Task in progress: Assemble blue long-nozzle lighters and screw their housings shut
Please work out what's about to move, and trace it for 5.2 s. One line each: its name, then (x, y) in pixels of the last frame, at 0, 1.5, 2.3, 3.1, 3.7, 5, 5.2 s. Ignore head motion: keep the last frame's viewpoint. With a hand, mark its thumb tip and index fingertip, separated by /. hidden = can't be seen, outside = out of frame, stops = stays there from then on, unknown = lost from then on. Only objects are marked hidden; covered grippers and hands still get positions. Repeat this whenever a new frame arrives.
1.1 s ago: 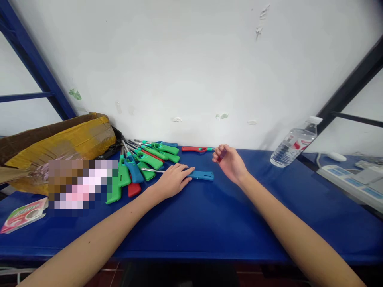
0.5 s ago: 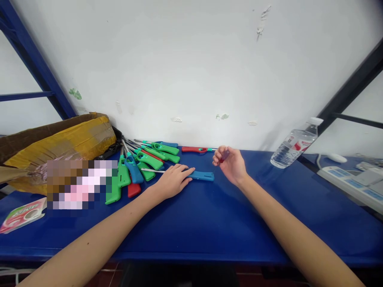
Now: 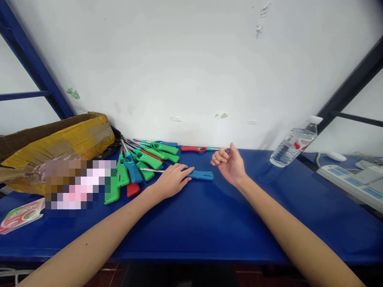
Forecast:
right hand: (231, 140)/(228, 158) (228, 139)/(223, 155) (230, 139)/(230, 157) (226, 142)/(220, 152) stops

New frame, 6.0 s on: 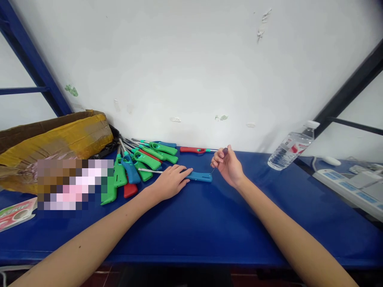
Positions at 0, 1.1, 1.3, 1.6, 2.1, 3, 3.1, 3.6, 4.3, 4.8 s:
right hand: (233, 141)/(223, 158) (227, 143)/(225, 160) (229, 143)/(226, 161) (225, 144)/(221, 154) (231, 141)/(227, 159) (228, 141)/(224, 154) (232, 140)/(226, 157) (228, 141)/(222, 152) (224, 144)/(222, 150) (229, 141)/(227, 156)

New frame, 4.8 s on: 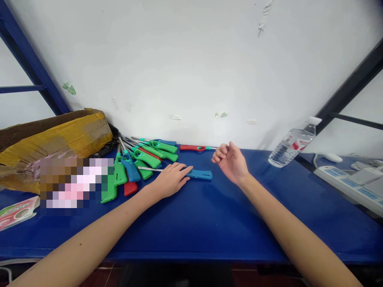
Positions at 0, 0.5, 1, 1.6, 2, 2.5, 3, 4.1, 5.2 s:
right hand: (229, 139)/(227, 154) (223, 143)/(217, 147) (223, 142)/(218, 147) (222, 144)/(221, 149) (229, 138)/(223, 151) (227, 139)/(223, 151) (224, 144)/(223, 146) (226, 141)/(225, 149) (228, 140)/(223, 148)

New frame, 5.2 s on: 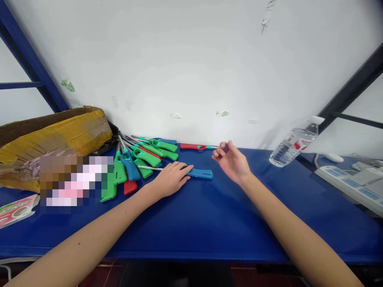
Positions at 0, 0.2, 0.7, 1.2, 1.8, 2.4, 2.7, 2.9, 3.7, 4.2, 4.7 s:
right hand: (229, 139)/(224, 147) (231, 138)/(225, 146) (230, 136)/(228, 153) (233, 135)/(226, 150) (231, 135)/(228, 152) (229, 140)/(225, 145) (229, 137)/(227, 150) (227, 139)/(224, 147) (233, 135)/(222, 147) (235, 135)/(229, 155) (237, 134)/(229, 154)

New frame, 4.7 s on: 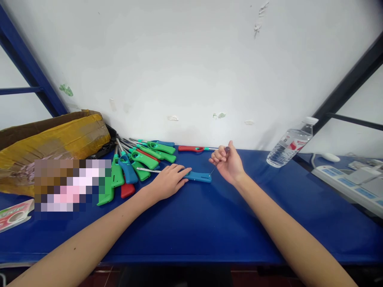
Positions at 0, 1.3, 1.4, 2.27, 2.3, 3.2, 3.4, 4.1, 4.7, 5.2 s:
small screwdriver with red-purple handle: (220, 159) (221, 170) stops
right hand: (233, 136)/(226, 156) (210, 175)/(212, 177) (210, 174)/(211, 176) (211, 176)/(212, 177) (211, 176)/(212, 177) (213, 177)/(213, 179) (213, 177)/(213, 179) (212, 175)/(211, 176) stops

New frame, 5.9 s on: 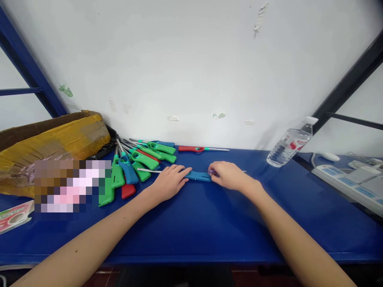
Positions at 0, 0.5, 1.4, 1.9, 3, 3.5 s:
small screwdriver with red-purple handle: (223, 171) (223, 171) (223, 171) (223, 171) (226, 150) (223, 159)
right hand: (214, 175)/(212, 176) (211, 174)/(211, 175) (211, 175)/(211, 175) (211, 174)/(211, 175) (224, 145)/(217, 151) (237, 139)/(227, 155)

